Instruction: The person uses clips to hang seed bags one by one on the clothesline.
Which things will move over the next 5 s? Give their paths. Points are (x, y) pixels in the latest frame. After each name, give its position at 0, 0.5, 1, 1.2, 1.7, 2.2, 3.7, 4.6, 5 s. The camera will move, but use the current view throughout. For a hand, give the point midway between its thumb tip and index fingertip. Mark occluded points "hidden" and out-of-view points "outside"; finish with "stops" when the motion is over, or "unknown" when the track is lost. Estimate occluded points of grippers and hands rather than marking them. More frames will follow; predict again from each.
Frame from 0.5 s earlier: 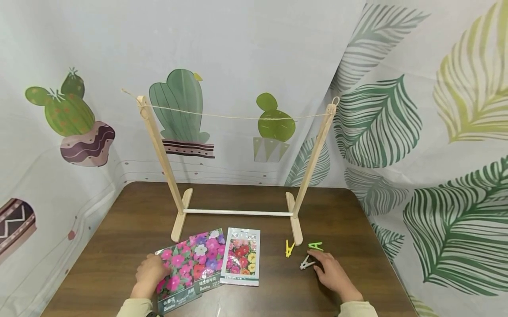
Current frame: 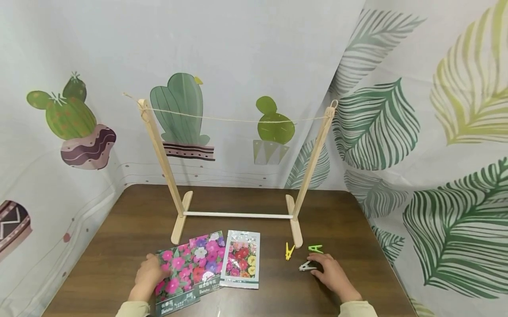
seed bag with pink flowers: (173, 280) (173, 279) (168, 274) (165, 272) (163, 270) (160, 265) (162, 244) (165, 217) (167, 201)
gray clothespin: (307, 266) (307, 267) (308, 265) (308, 263) (310, 261) (311, 256) (303, 231) (289, 199) (283, 182)
right hand: (310, 266) (311, 267) (313, 266) (313, 264) (313, 261) (313, 256) (303, 232) (289, 201) (284, 183)

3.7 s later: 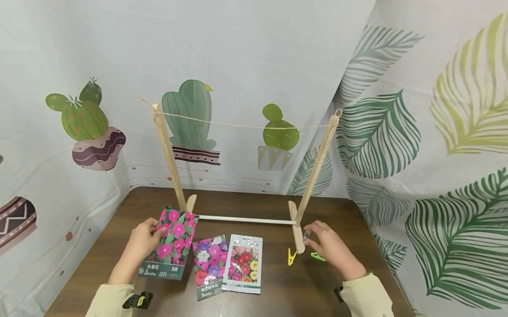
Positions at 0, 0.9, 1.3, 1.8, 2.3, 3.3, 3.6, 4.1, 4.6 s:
seed bag with pink flowers: (169, 244) (175, 216) (179, 200) (184, 182) (186, 163) (192, 152) stops
gray clothespin: (306, 236) (294, 203) (288, 185) (279, 165) (264, 141) (213, 96) (198, 102) (195, 112) (192, 120)
left hand: (162, 230) (165, 203) (166, 189) (170, 172) (167, 151) (174, 138) stops
right hand: (306, 238) (293, 205) (288, 188) (282, 166) (268, 141) (215, 96) (198, 99) (194, 106) (191, 110)

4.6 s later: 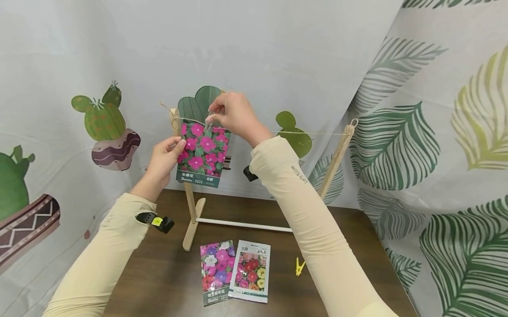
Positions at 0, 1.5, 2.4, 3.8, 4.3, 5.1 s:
left hand: (186, 141) (186, 145) (183, 151) (183, 159) (191, 162) (200, 175)
right hand: (207, 116) (203, 120) (202, 120) (225, 130) (240, 137) (258, 160)

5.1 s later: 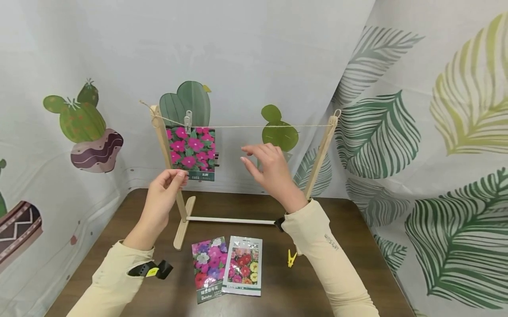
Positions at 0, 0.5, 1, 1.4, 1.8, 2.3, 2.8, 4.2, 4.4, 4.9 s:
left hand: (185, 173) (186, 182) (187, 191) (187, 200) (188, 209) (191, 221) (193, 231) (197, 253) stops
right hand: (243, 155) (248, 169) (257, 179) (263, 186) (267, 193) (275, 202) (281, 214) (291, 247) (293, 251) (292, 254)

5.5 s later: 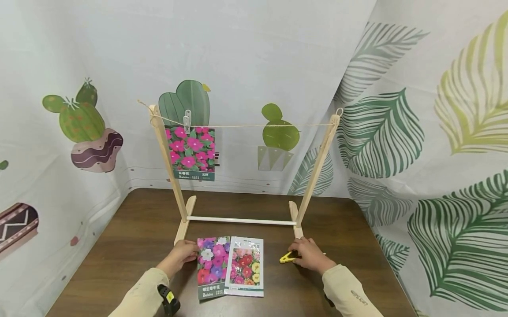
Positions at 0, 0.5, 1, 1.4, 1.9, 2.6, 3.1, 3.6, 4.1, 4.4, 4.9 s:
seed bag with purple, pink and white flowers: (213, 268) (213, 266) (209, 261) (204, 256) (207, 251) (213, 240) (216, 232) (219, 222) (222, 214) (222, 209) (225, 194)
yellow clothespin: (288, 257) (285, 254) (286, 250) (285, 248) (286, 243) (281, 230) (279, 220) (278, 211) (277, 198) (277, 191) (274, 182)
left hand: (199, 249) (201, 251) (201, 247) (198, 240) (201, 233) (206, 223) (208, 215) (210, 205) (211, 195) (211, 191) (212, 177)
right hand: (292, 258) (290, 254) (288, 249) (287, 247) (285, 242) (281, 231) (279, 221) (278, 211) (279, 198) (279, 191) (276, 181)

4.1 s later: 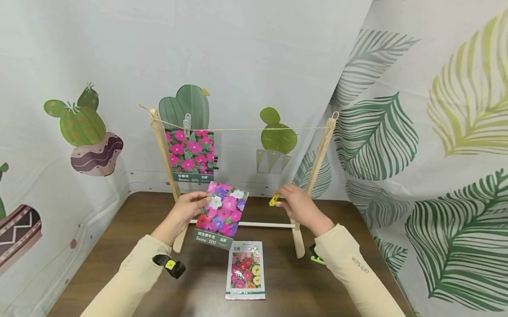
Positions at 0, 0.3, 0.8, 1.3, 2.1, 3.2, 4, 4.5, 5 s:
seed bag with purple, pink and white flowers: (221, 216) (221, 210) (224, 196) (224, 184) (229, 169) (233, 162) stops
yellow clothespin: (275, 200) (275, 193) (272, 184) (269, 171) (266, 148) (255, 126) (245, 120) (240, 122) (237, 128)
left hand: (210, 198) (210, 193) (211, 179) (209, 167) (213, 153) (215, 146) stops
right hand: (277, 200) (277, 193) (274, 183) (272, 171) (269, 146) (259, 124) (247, 116) (242, 117) (237, 123)

